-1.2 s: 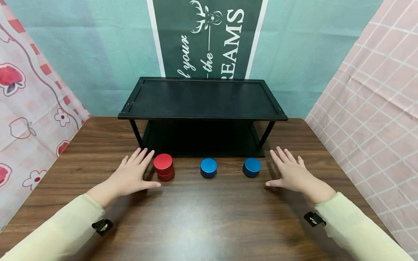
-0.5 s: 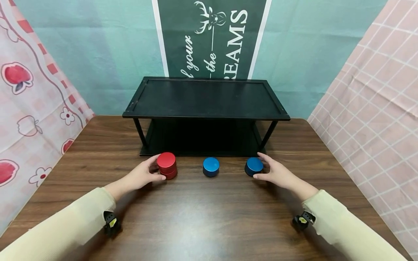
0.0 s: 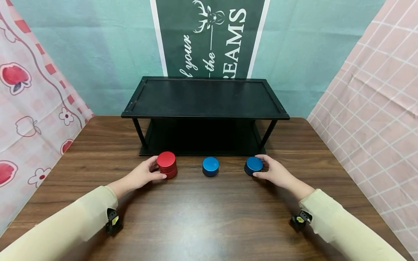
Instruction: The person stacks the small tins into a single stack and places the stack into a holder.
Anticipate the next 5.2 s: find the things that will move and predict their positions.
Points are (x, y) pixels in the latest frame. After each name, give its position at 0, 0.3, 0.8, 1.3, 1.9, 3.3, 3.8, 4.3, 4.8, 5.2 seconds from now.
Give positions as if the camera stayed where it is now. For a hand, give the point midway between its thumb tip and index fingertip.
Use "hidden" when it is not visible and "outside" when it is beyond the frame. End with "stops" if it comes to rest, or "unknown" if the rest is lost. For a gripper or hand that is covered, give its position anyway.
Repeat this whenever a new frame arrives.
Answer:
blue round tin: (253, 166) (253, 166) (255, 163) (256, 160) (257, 156) (254, 148) (246, 148) (239, 148) (234, 149) (229, 149)
right hand: (260, 166) (259, 165) (261, 163) (262, 159) (262, 155) (259, 148) (252, 148) (244, 147) (239, 148) (234, 148)

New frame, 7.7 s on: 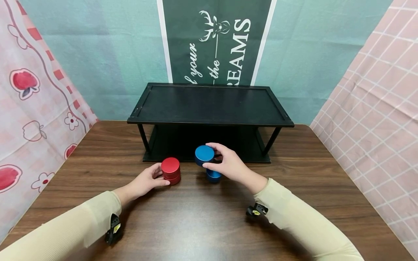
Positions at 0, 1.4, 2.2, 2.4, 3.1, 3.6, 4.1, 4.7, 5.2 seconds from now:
blue round tin: (204, 156) (191, 156) (178, 158) (175, 158) (170, 161) stops
right hand: (208, 156) (194, 156) (181, 157) (177, 157) (173, 160) (184, 159) (202, 161) (217, 167) (219, 172)

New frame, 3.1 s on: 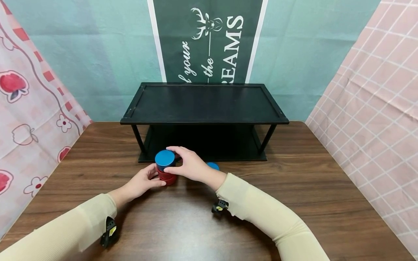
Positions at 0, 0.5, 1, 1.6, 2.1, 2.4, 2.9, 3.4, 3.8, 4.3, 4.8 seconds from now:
blue round tin: (213, 167) (213, 167) (213, 167) (213, 167) (210, 174) (209, 173) (213, 168) (214, 160) (213, 155) (215, 148) (213, 146)
right hand: (168, 160) (179, 159) (197, 160) (213, 166) (215, 172) (215, 171) (217, 165) (218, 159) (218, 154) (220, 146) (219, 144)

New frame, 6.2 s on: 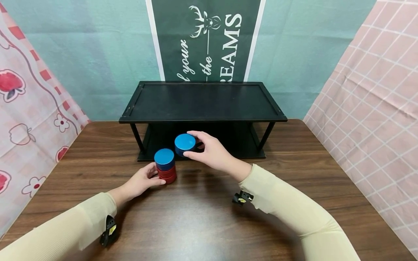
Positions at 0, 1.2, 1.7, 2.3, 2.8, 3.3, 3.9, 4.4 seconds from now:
red round tin: (167, 175) (167, 175) (167, 175) (167, 175) (167, 174) (174, 173) (186, 172) (194, 170)
blue round tin: (165, 159) (165, 159) (165, 159) (165, 159) (165, 163) (173, 162) (187, 161) (197, 159)
blue round tin: (185, 145) (166, 149) (163, 151) (164, 152) (163, 151) (171, 150) (185, 148) (195, 146)
left hand: (167, 173) (167, 173) (168, 173) (168, 174) (167, 174) (174, 173) (187, 171) (196, 170)
right hand: (189, 143) (169, 148) (166, 149) (173, 162) (172, 174) (179, 173) (191, 172) (200, 170)

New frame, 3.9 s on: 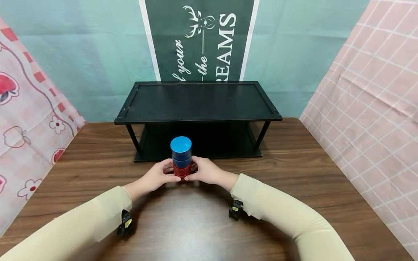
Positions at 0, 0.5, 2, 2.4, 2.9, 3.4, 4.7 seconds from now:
red round tin: (182, 172) (191, 170) (207, 165) (208, 157) (209, 145) (210, 128) (209, 101)
blue round tin: (182, 161) (191, 159) (209, 155) (209, 147) (210, 132) (211, 112) (212, 85)
blue round tin: (181, 148) (191, 146) (209, 140) (209, 130) (211, 113) (212, 90) (213, 65)
left hand: (183, 171) (192, 170) (207, 166) (209, 159) (210, 146) (211, 130) (210, 103)
right hand: (188, 172) (196, 170) (210, 166) (211, 160) (213, 148) (214, 132) (214, 104)

